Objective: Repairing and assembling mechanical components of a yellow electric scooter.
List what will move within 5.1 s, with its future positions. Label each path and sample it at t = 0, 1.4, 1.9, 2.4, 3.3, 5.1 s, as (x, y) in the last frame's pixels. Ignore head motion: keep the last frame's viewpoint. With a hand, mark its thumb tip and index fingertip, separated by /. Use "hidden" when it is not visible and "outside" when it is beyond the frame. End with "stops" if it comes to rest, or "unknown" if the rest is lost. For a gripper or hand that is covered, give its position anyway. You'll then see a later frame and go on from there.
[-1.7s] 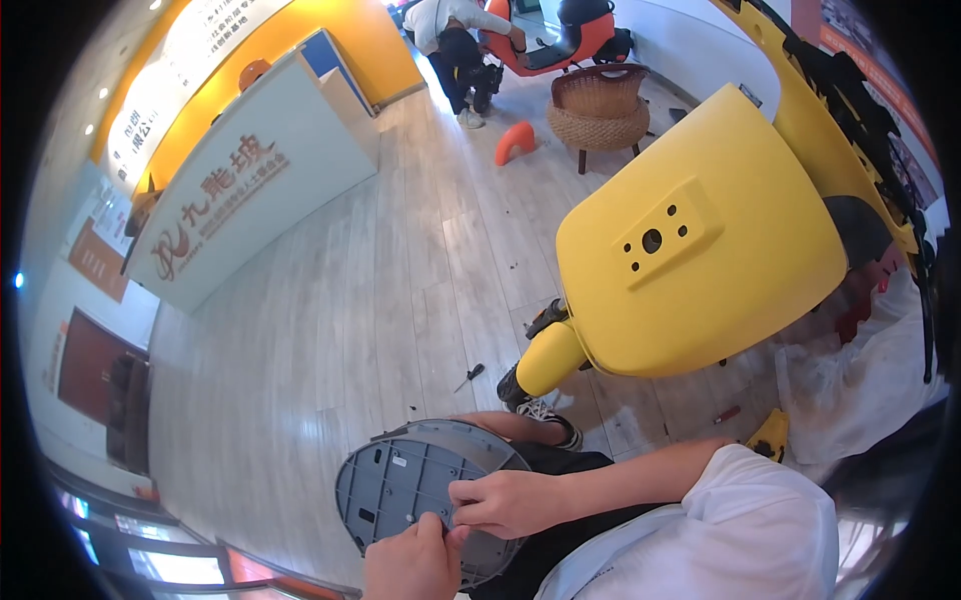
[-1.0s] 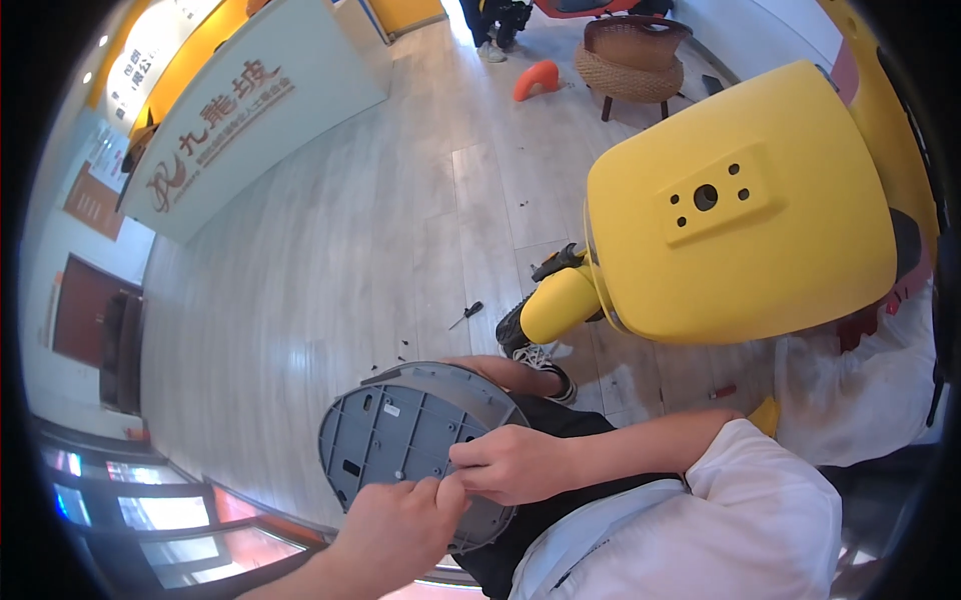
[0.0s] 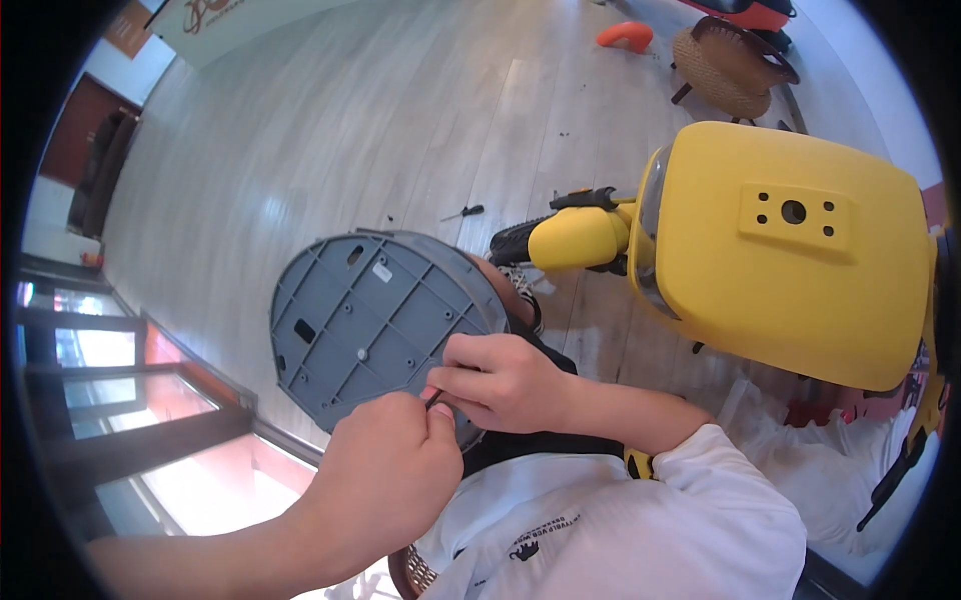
gray plastic seat bucket: (386, 330) (392, 325) (386, 326) (384, 323) (381, 319) (398, 295)
black L-shaped hex key: (434, 399) (518, 330) (526, 356) (519, 404) hidden hidden
left hand: (446, 404)/(426, 457) (448, 424)/(419, 374) (482, 428)/(427, 369) (516, 461)/(442, 402) (471, 407)/(440, 410) (377, 366)/(379, 354)
right hand: (449, 393)/(447, 382) (478, 356)/(448, 312) (480, 367)/(462, 351) (499, 381)/(469, 365) (469, 391)/(460, 376) (428, 385)/(430, 375)

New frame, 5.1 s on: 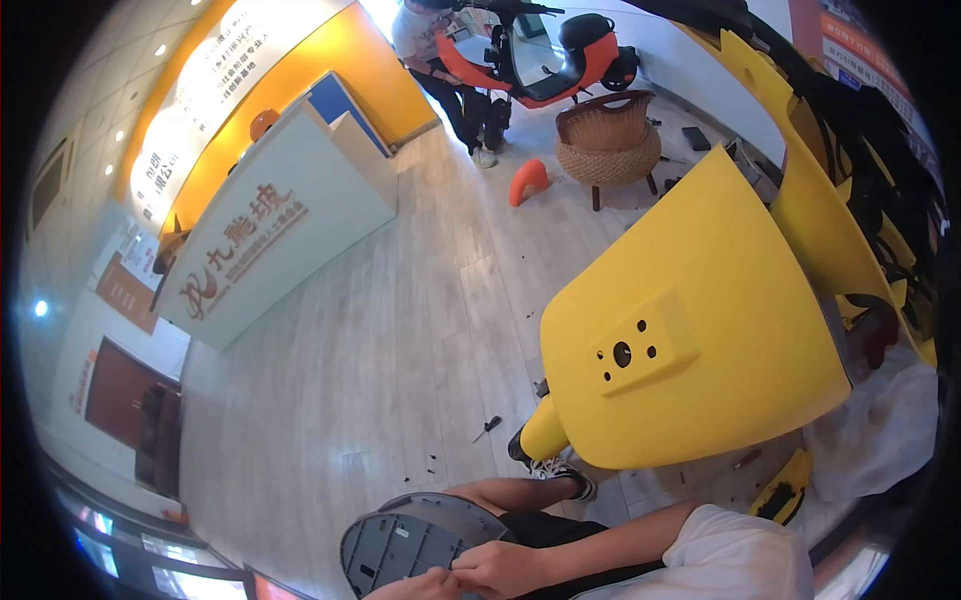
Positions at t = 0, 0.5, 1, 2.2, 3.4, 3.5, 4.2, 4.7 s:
gray plastic seat bucket: (416, 540) (414, 541) (411, 544) (414, 543) (403, 564) (403, 564) (404, 559) (414, 558)
black L-shaped hex key: hidden hidden hidden hidden (462, 577) (464, 577) (490, 546) (511, 519)
left hand: (421, 585)/(418, 578) (436, 589)/(423, 590) (438, 583)/(429, 596) outside (461, 594)/outside (460, 593)/outside outside outside/(426, 574)
right hand: (460, 587)/(459, 581) (455, 586)/(456, 579) (459, 585)/(458, 576) (463, 583)/(464, 576) (474, 571)/(472, 570) (475, 571)/(473, 570) (481, 575)/(483, 572) (481, 543)/(487, 537)

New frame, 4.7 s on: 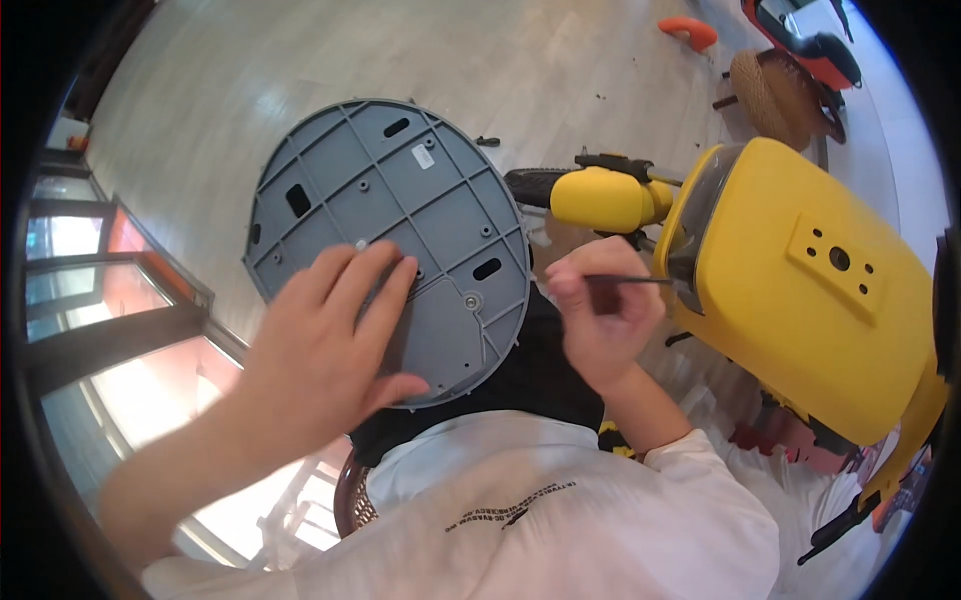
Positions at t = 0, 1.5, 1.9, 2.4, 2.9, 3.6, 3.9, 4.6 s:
gray plastic seat bucket: (390, 240) (370, 247) (382, 257) (367, 255) (385, 253) (387, 263) stops
black L-shaped hex key: (619, 279) (445, 419) (508, 407) (486, 428) (495, 408) (529, 435) (525, 431) hidden
left hand: (408, 375)/(398, 280) (421, 395)/(381, 316) (378, 372)/(309, 316) (310, 326)/(288, 319) (353, 373)/(303, 360) (433, 403)/(440, 382) (430, 405)/(436, 375) (435, 409)/(418, 369)
right hand: (535, 279)/(549, 276) (432, 371)/(445, 356) (449, 374)/(447, 340) (454, 386)/(434, 369) (461, 372)/(435, 353) (498, 410)/(476, 367) (493, 412)/(463, 368) (456, 380)/(440, 393)

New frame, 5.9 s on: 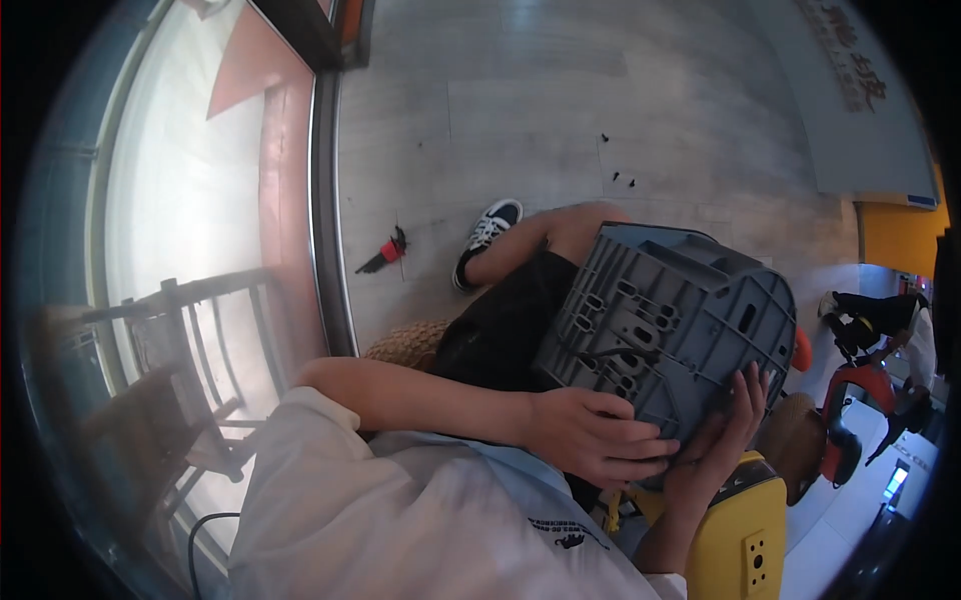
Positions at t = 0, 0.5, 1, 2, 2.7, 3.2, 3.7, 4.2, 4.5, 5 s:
gray plastic seat bucket: (668, 337) (666, 342) (712, 429) (682, 268) (677, 317) (676, 340) (706, 347) (700, 342) stops
left hand: (629, 473)/(663, 457) (425, 251)/(415, 242) (443, 241)/(437, 230) (434, 239)/(429, 236) (449, 199)/(460, 185) (540, 179)/(563, 171) (698, 414)/(728, 398) (692, 409)/(733, 394) (688, 402)/(723, 391) (690, 432)/(673, 418)
right hand: (721, 416)/(739, 374) (736, 433)/(756, 395) (832, 397)/(837, 380) (728, 388)/(737, 361) (695, 386)/(713, 349) (709, 395)/(711, 374) (700, 436)/(707, 428) (659, 430)/(683, 420) (688, 427)/(699, 425) (675, 426)/(693, 420)

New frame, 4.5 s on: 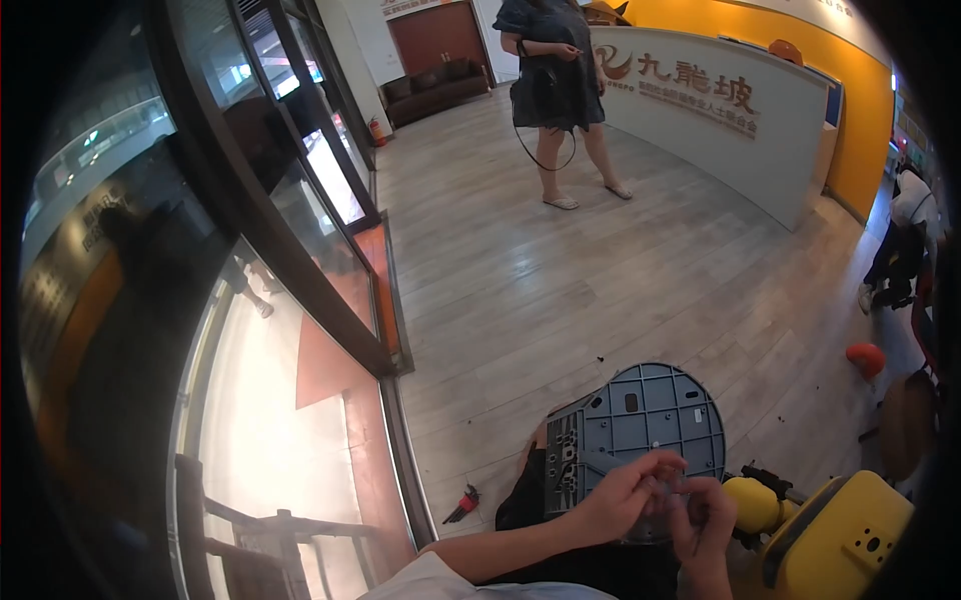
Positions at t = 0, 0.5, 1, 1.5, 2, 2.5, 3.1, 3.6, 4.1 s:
gray plastic seat bucket: (634, 439) (634, 439) (634, 439) (634, 452) (631, 461) (647, 464) (640, 455) (624, 450) (626, 454)
hex key set in red holder: (466, 502) (466, 502) (466, 502) (466, 502) (466, 502) (466, 502) (473, 515) (476, 491) (474, 414)
left hand: (652, 482)/(679, 460) (665, 500)/(655, 501) (652, 498)/(652, 502) (572, 453)/(562, 473) (479, 467)/(483, 468) (482, 521)/(471, 520) (485, 527)/(473, 532) (491, 504)/(482, 508) (503, 434)/(485, 422)
right hand: (672, 501)/(680, 494) (660, 505)/(668, 492) (675, 503)/(683, 499) (685, 505)/(698, 502) (721, 468)/(721, 466) (755, 430)/(752, 434) (757, 442)/(752, 451) (706, 441)/(704, 444) (708, 440)/(700, 433)

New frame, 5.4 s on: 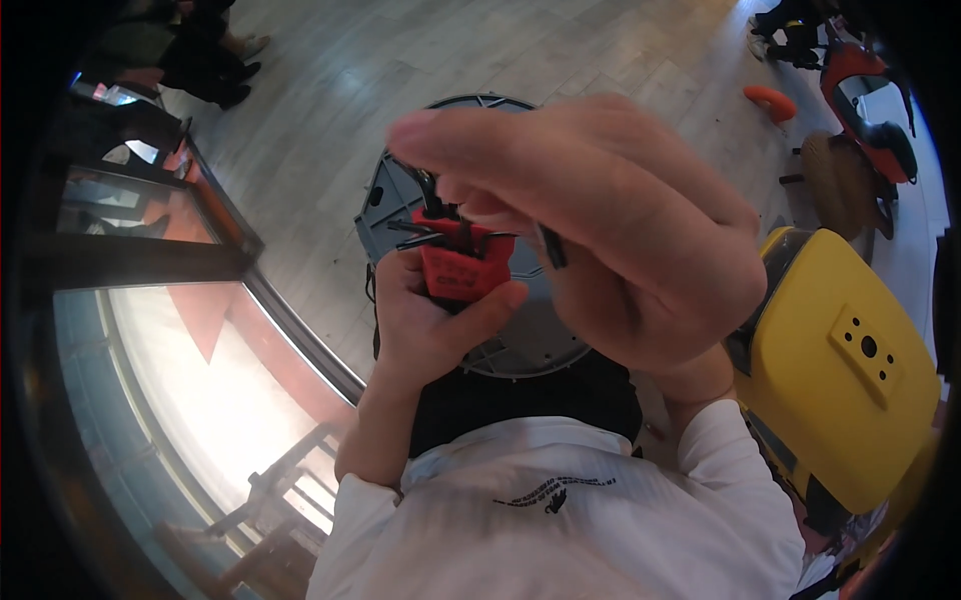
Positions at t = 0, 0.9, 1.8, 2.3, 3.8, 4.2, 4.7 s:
black L-shaped hex key: (551, 244) hidden hidden hidden hidden (656, 241) (701, 227)
hex key set in red holder: (459, 255) (513, 250) (505, 255) (491, 216) (469, 250) (463, 273) (467, 275)
thin black hex key: hidden hidden hidden (655, 174) (579, 137) (528, 229) (582, 180)
left hand: (522, 291)/(492, 259) (552, 289)/(529, 252) (541, 293)/(525, 261) (530, 257)/(505, 231) (516, 284)/(492, 258) (508, 313)/(490, 266) (514, 313)/(492, 277)
right hand: (541, 148)/(443, 109) (590, 241)/(562, 203) (578, 285)/(564, 252) (691, 182)/(660, 135) (589, 129)/(615, 134) (577, 178)/(603, 192) (639, 143)/(648, 155)

